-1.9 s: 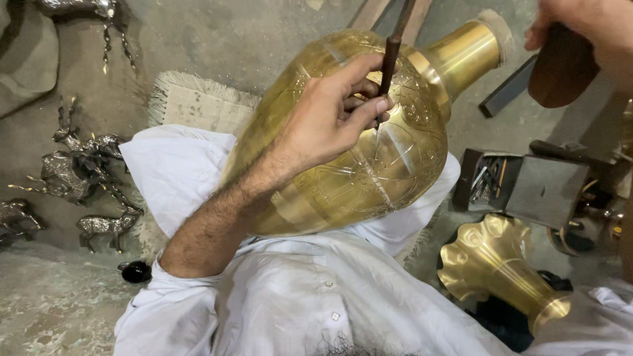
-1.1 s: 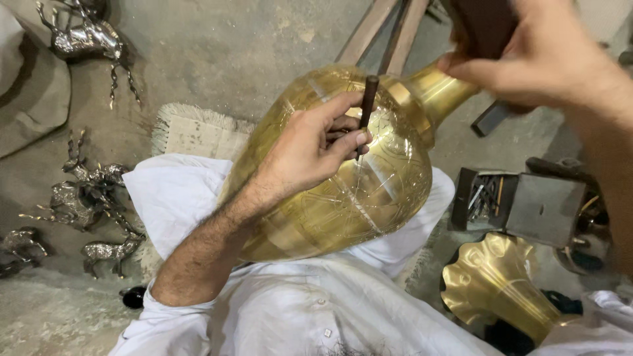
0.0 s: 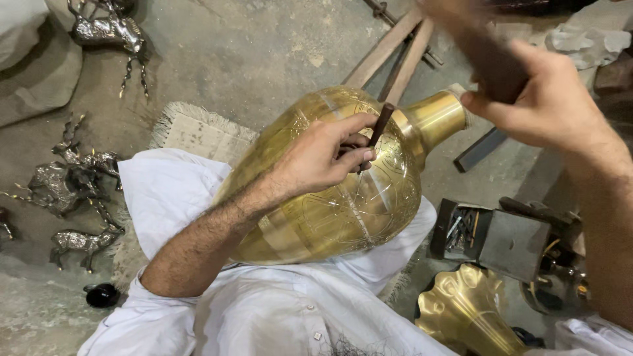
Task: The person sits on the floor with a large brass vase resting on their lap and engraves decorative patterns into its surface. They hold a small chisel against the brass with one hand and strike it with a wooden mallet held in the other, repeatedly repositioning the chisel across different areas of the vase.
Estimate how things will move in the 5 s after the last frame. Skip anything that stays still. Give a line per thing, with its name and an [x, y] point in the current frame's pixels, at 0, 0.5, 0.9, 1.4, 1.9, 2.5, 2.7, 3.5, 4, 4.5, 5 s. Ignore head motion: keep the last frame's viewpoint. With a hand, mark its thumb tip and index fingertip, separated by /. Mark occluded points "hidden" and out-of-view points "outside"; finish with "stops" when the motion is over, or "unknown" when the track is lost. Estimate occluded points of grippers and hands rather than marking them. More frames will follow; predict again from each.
large engraved brass vase: [331, 178] [331, 180] [329, 180] [329, 181] [327, 182] [327, 183] [326, 185] [329, 186] [341, 181] [346, 168] [354, 161]
small dark-handled chisel: [378, 132] [377, 133] [376, 137] [375, 141] [373, 148] [372, 149] [371, 151] [368, 154] [322, 119] [404, 159] [397, 187]
dark wooden mallet: [483, 49] [514, 45] [458, 84] [465, 70] [464, 79] [534, 76] [504, 76] [447, 104] [460, 225] [453, 229] [444, 242]
left hand: [370, 154]/[377, 122] [371, 158]/[380, 127] [369, 160]/[376, 125] [370, 163]/[377, 130] [367, 168]/[379, 135] [367, 172]/[374, 139] [364, 174]/[373, 142] [359, 175]/[366, 143] [323, 140]/[331, 111] [384, 172]/[414, 156] [376, 184]/[412, 188]
right hand: [460, 116]/[471, 88] [465, 114]/[480, 94] [477, 122]/[494, 95] [474, 121]/[489, 93] [471, 124]/[486, 103] [464, 124]/[474, 103] [455, 128]/[469, 102] [463, 148]/[475, 116] [411, 237]/[422, 228] [413, 242]/[428, 237] [429, 241]/[450, 240]

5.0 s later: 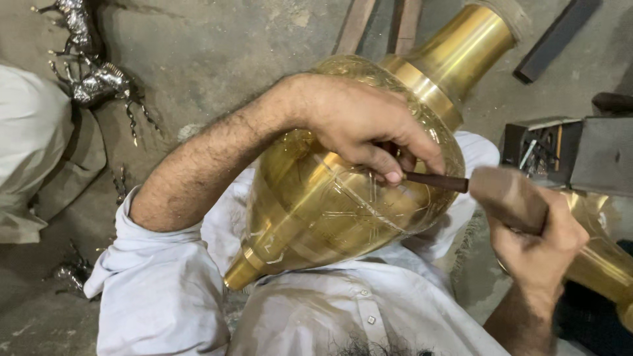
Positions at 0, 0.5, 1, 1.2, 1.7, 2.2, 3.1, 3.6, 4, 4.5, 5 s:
large engraved brass vase: [361, 161] [370, 161] [380, 160] [379, 161] [383, 162] [384, 164] [383, 166] [380, 167] stops
small dark-handled chisel: [423, 179] [462, 191] [455, 204] [452, 207] [455, 200] [452, 196] [449, 189] [445, 183] [443, 181] [440, 176] [442, 167]
dark wooden mallet: [510, 200] [466, 201] [496, 237] [532, 264] [495, 227] [497, 217] [501, 208] [498, 204] [560, 215] [562, 201] [546, 174]
left hand: [395, 183]/[444, 174] [432, 191]/[470, 195] [426, 191]/[472, 215] [423, 190]/[472, 215] [431, 196]/[467, 208] [433, 196]/[472, 201] [425, 192]/[465, 196] [422, 188]/[464, 191] [418, 183]/[459, 187] [416, 181]/[457, 180] [415, 176]/[461, 170]
right hand: [490, 203]/[518, 196] [441, 220]/[464, 210] [468, 214]/[499, 209] [471, 213]/[504, 214] [479, 205]/[511, 205] [478, 196]/[510, 195] [483, 196]/[514, 195] [482, 193]/[514, 191] [491, 190]/[520, 188] [504, 188]/[534, 182] [504, 179]/[534, 168]

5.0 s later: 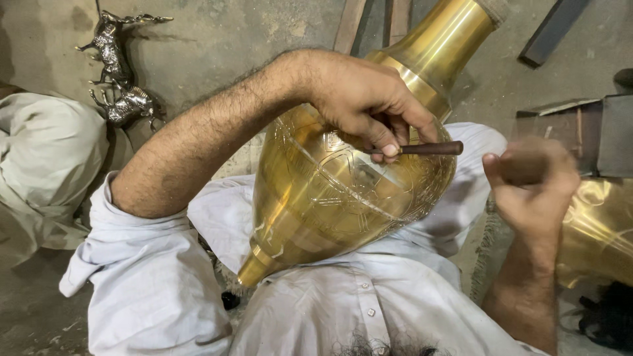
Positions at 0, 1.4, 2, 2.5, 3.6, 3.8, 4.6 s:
large engraved brass vase: [357, 155] [358, 150] [361, 150] [361, 151] [352, 159] [350, 161] [348, 169]
small dark-handled chisel: [418, 149] [430, 161] [424, 158] [419, 152] [408, 120] [399, 111] [367, 93]
dark wooden mallet: [539, 153] [552, 190] [548, 187] [570, 173] [550, 76] [563, 65] outside
left hand: [391, 160]/[439, 151] [404, 166]/[454, 165] [399, 166]/[452, 164] [397, 160]/[447, 151] [387, 142]/[428, 103] [382, 135]/[412, 93] [365, 122]/[367, 82]
right hand: [497, 162]/[526, 148] [486, 178]/[515, 168] [488, 172]/[516, 166] [485, 164]/[517, 152] [503, 121]/[528, 102] [500, 99]/[521, 94] [474, 51]/[483, 8]

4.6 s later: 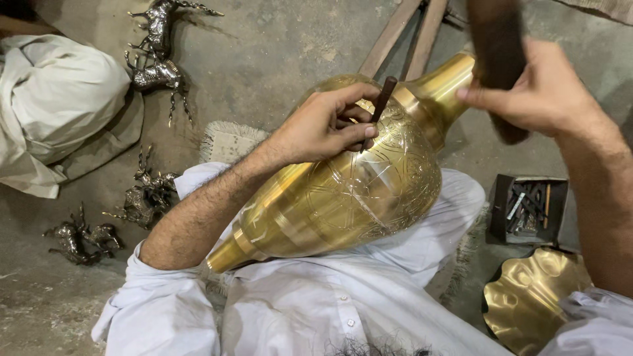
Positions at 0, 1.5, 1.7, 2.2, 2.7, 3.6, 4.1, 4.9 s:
small dark-handled chisel: [379, 108] [374, 113] [374, 113] [372, 120] [374, 124] [377, 130] [376, 132] [375, 137]
dark wooden mallet: [500, 51] [453, 39] [505, 34] [518, 62] [522, 80] [466, 85] [512, 76] [531, 71]
left hand: [372, 131]/[381, 100] [370, 135]/[377, 101] [369, 137]/[377, 106] [370, 139]/[375, 105] [371, 146]/[375, 110] [369, 150]/[377, 117] [367, 154]/[375, 122] [365, 160]/[373, 127]
right hand: [469, 100]/[481, 71] [466, 93]/[473, 54] [472, 89]/[481, 56] [472, 80]/[491, 51] [466, 97]/[473, 96] [467, 117]/[472, 91] [462, 116]/[470, 89] [479, 112]/[498, 90]

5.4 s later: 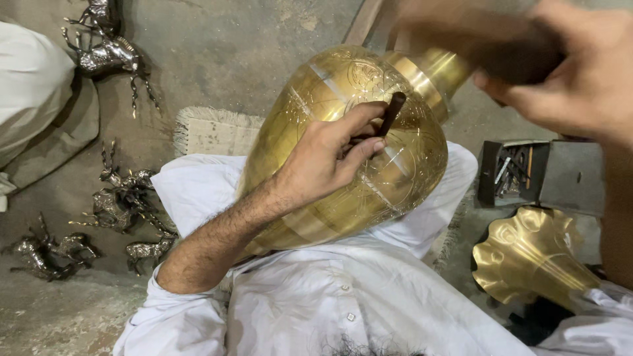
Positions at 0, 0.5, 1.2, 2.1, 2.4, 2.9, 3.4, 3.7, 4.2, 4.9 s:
large engraved brass vase: [349, 148] [351, 152] [360, 156] [379, 142] [375, 143] [368, 144] [366, 148] stops
small dark-handled chisel: [388, 119] [388, 125] [349, 101] [378, 108] [385, 104] [415, 99] [439, 98] [443, 101] [447, 112] [443, 119]
dark wooden mallet: [485, 38] [494, 66] [488, 75] [463, 34] [410, 41] [543, 20] [551, 42] [501, 82] [503, 101] [495, 103]
left hand: [379, 144]/[384, 111] [379, 151]/[384, 114] [362, 126]/[356, 97] [390, 130]/[376, 101] [395, 127]/[382, 97] [410, 127]/[409, 88] [425, 126]/[441, 87] [426, 129]/[444, 90] [427, 135]/[451, 99] [421, 142]/[450, 107]
right hand: [484, 88]/[497, 56] [510, 99]/[513, 63] [495, 134]/[525, 94] [439, 47]/[444, 48] [454, 57]/[448, 39] [495, 60]/[504, 21] [502, 92]/[519, 77] [499, 108]/[514, 94] [490, 119]/[508, 102] [499, 118]/[516, 100]

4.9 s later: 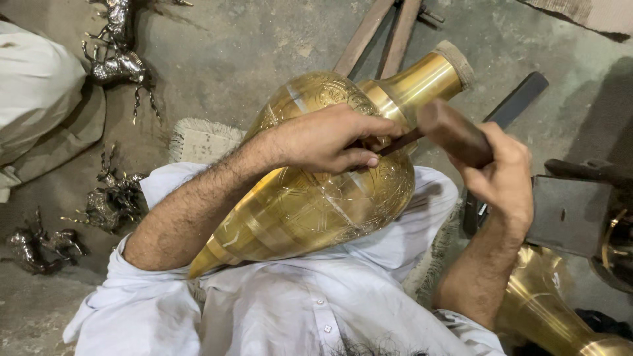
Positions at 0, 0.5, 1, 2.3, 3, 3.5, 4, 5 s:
large engraved brass vase: [322, 169] [321, 168] [320, 167] [320, 163] [319, 164] [324, 165] [332, 159] [335, 160]
small dark-handled chisel: [398, 144] [395, 149] [392, 153] [388, 164] [379, 174] [323, 121] [350, 128] [347, 134]
dark wooden mallet: [456, 133] [452, 137] [451, 138] [522, 157] [534, 176] [545, 152] [427, 157] [413, 99]
left hand: [377, 165]/[405, 134] [374, 169]/[399, 141] [371, 171]/[395, 144] [367, 183]/[394, 156] [361, 189]/[388, 165] [330, 150]/[340, 117] [353, 150]/[346, 123] [353, 155]/[345, 131]
right hand: [459, 148]/[475, 132] [457, 151]/[468, 137] [457, 154]/[469, 138] [461, 166]/[475, 150] [472, 178]/[486, 160] [481, 180]/[515, 172] [439, 192]/[453, 166] [460, 125]/[456, 89]

